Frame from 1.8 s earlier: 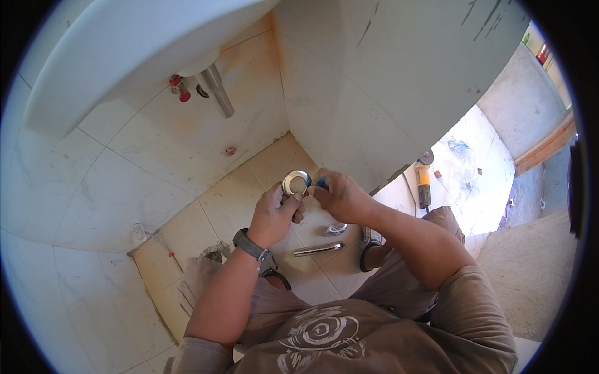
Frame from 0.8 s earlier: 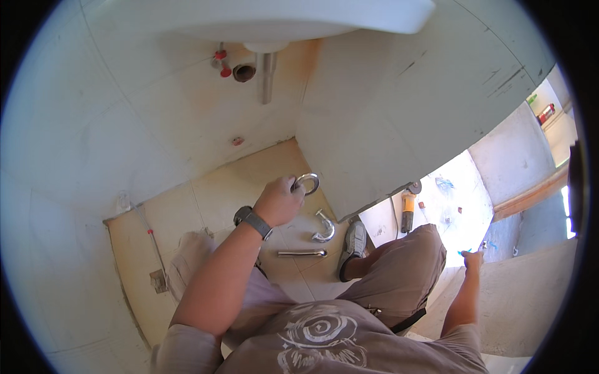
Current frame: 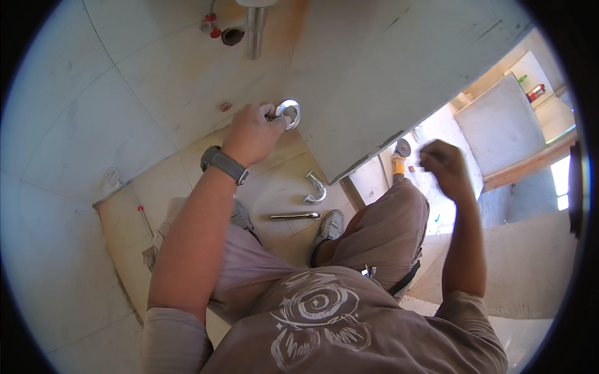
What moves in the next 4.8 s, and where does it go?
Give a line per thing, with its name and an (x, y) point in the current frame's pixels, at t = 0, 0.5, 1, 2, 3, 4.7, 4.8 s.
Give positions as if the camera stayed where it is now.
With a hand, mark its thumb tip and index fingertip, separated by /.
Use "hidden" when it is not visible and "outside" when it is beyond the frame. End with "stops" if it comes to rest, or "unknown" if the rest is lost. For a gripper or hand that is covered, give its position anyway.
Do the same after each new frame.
round chrome flange: (288, 114) (262, 128) (265, 147) hidden hidden (299, 193) (299, 193)
chrome U-bend trap pipe: (319, 190) (319, 190) (319, 190) (317, 150) (278, 148) (304, 145) (302, 143)
clear plastic wrapper: (318, 188) (318, 188) (318, 188) (314, 142) (287, 122) (314, 107) (311, 106)
left hand: (285, 120)/(274, 123) (260, 124)/(249, 130) (269, 137)/(264, 131) (288, 164)/(285, 166) (293, 128)/(290, 125) (285, 155)/(285, 142) (282, 151)/(283, 141)
right hand: (424, 160)/(420, 154) (306, 210)/(302, 204) (312, 213)/(310, 203) (301, 167)/(305, 158) (300, 190)/(304, 179) (307, 116)/(313, 122) (303, 118)/(310, 125)

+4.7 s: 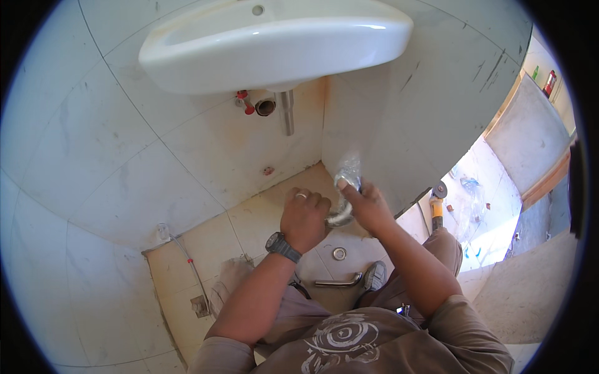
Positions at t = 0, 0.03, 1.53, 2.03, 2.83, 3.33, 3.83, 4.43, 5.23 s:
chrome U-bend trap pipe: (342, 213) (339, 212) (342, 208) (345, 241) (369, 237) (330, 210) (322, 201) (336, 211) (318, 212)
clear plastic wrapper: (348, 173) (345, 173) (322, 189) (324, 225) (283, 204) (318, 235) (355, 266) hidden hidden
chrome slip nut: hidden hidden (371, 184) (367, 223) (389, 220) (354, 202) (348, 196) (363, 207) (340, 232)
left hand: (325, 220)/(325, 209) (322, 217)/(323, 208) (326, 205)/(318, 181) (307, 186)/(307, 192) (258, 174)/(256, 174) (329, 197)/(327, 202) (327, 194)/(326, 193) (338, 206)/(326, 199) (328, 193)/(325, 191)
right hand: (342, 185)/(349, 188) (339, 188)/(346, 191) (358, 194)/(356, 193) (353, 230)/(359, 230) (373, 226)/(376, 230) (336, 237)/(336, 225) (349, 254)/(348, 247) (449, 218)/(447, 209) (334, 230)/(336, 227)

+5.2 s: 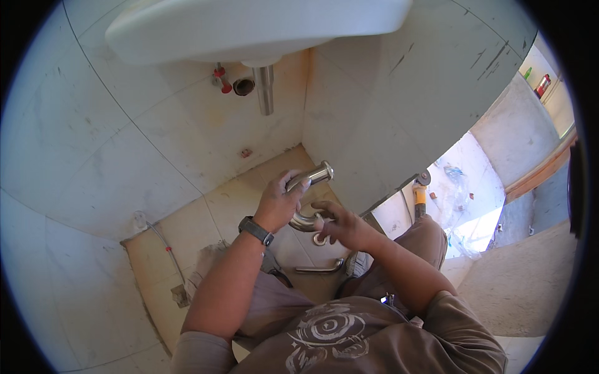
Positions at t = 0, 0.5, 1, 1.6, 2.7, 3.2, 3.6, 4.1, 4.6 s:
chrome U-bend trap pipe: (298, 201) (299, 206) (300, 208) (302, 210) (301, 223) (289, 228) (280, 216) (277, 214) (273, 212)
chrome slip nut: (321, 223) (319, 226) (320, 229) (324, 227) (333, 204) (312, 203) (307, 198) stops
left hand: (308, 181)/(305, 178) (313, 187)/(308, 182) (313, 188)/(307, 183) (313, 194)/(307, 185) (317, 201)/(317, 192) (310, 203)/(307, 208) (303, 198)/(301, 204) (305, 198)/(303, 203) (300, 197)/(295, 204)
right hand: (315, 220)/(316, 217) (312, 224)/(309, 221) (313, 230)/(307, 225) (320, 218)/(313, 224) (331, 198)/(326, 194) (314, 191)/(308, 192) (312, 205)/(311, 215) (316, 270)/(318, 268) (302, 220)/(303, 224)

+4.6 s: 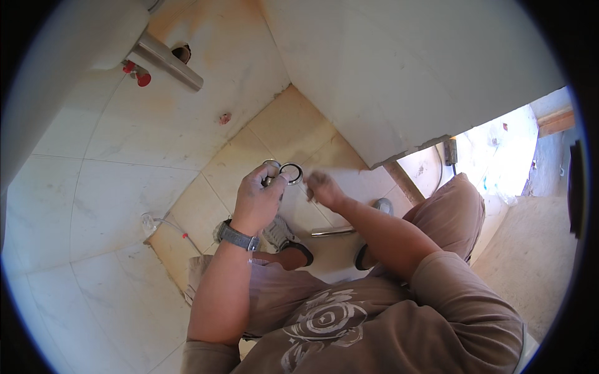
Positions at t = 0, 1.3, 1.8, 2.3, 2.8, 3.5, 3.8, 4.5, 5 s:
chrome U-bend trap pipe: (271, 180) (309, 202) (319, 195) (329, 188) (339, 181) stops
long chrome elbow pipe: (333, 232) (333, 232) (333, 232) (333, 232) (333, 232) (322, 185) (296, 173) (280, 236) (266, 168)
chrome slip nut: (291, 174) (306, 182) (308, 172) (289, 178) (288, 179) (308, 189) (314, 193) (306, 179) (300, 188)
black rubber washer: (291, 174) (306, 182) (308, 172) (289, 178) (288, 179) (308, 189) (303, 189) (292, 188) (282, 188)
left hand: (285, 176)/(282, 184) (291, 191)/(272, 159) (296, 187)/(281, 170) (279, 178)/(276, 178) (278, 178)/(276, 179) (303, 189)/(300, 187) (309, 193)/(306, 185) (301, 179)/(302, 176) (289, 182)/(290, 169)
right hand: (306, 184)/(308, 187) (307, 187)/(307, 190) (309, 171)/(308, 174) (307, 168)/(301, 176) (355, 220)/(356, 214) (315, 179)/(324, 180) (320, 152)/(310, 158) (303, 188)/(307, 189) (305, 183)/(297, 187)

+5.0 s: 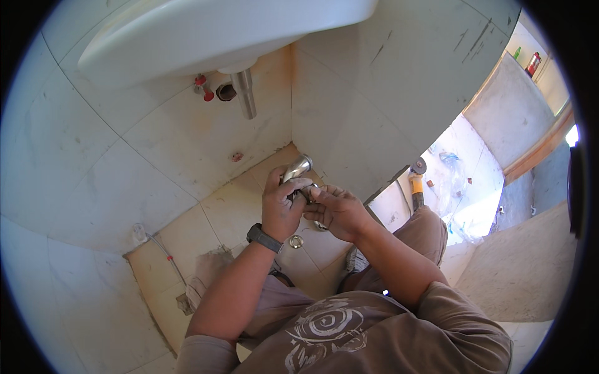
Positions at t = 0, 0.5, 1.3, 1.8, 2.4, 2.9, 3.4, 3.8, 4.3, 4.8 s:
long chrome elbow pipe: (296, 172) (286, 201) (299, 194) (311, 220) (310, 228) (298, 232) (300, 232) (296, 234) (298, 235) (296, 242)
chrome slip nut: (313, 193) (317, 212) (319, 184) (308, 178) (310, 177) (309, 183) (302, 187) (297, 192) (299, 192) (306, 197)
black rubber washer: (298, 194) (262, 179) (296, 196) (305, 200) (321, 191) (320, 182) (314, 185) (314, 190) (316, 190) (316, 201)
left hand: (303, 192)/(307, 180) (263, 164)/(271, 163) (304, 187)/(313, 189) (312, 195)/(315, 193) (314, 199)/(311, 191) (306, 195)/(304, 177) (318, 199)/(308, 182) (320, 198)/(312, 195) (316, 193)/(313, 202) (315, 192)/(318, 207)
right hand: (317, 188)/(310, 193) (313, 215)/(316, 202) (316, 186)/(325, 168) (317, 189)/(323, 181) (329, 188)/(327, 191) (328, 182)/(323, 184) (325, 181)/(322, 183) (322, 187)/(320, 190) stops

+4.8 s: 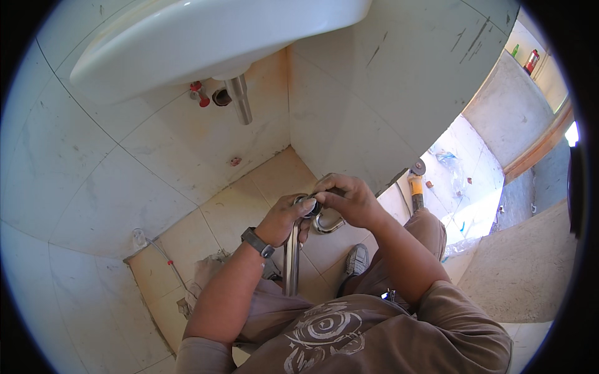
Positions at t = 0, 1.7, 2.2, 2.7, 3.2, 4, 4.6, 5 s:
long chrome elbow pipe: (292, 248) (297, 247) (296, 246) (295, 246) (291, 248) (287, 250) (282, 245) (316, 223)
chrome slip nut: (302, 203) (295, 202) (295, 201) (298, 203) (306, 216) (312, 216) hidden hidden
black rubber washer: (313, 207) (309, 199) (309, 198) (306, 198) (316, 216) (322, 215) (327, 206) hidden
left hand: (311, 198)/(314, 212) (312, 210)/(314, 200) (307, 203)/(315, 200) (291, 187)/(312, 205) (303, 195)/(319, 219) (301, 185)/(305, 196) (319, 206)/(303, 196) (323, 219)/(309, 206)
right hand: (318, 197)/(316, 194) (321, 206)/(313, 197) (323, 199)/(313, 195) (319, 196)/(313, 196) (320, 199)/(318, 204) (306, 231)/(305, 203) (314, 220)/(320, 201) (317, 240)/(319, 228)

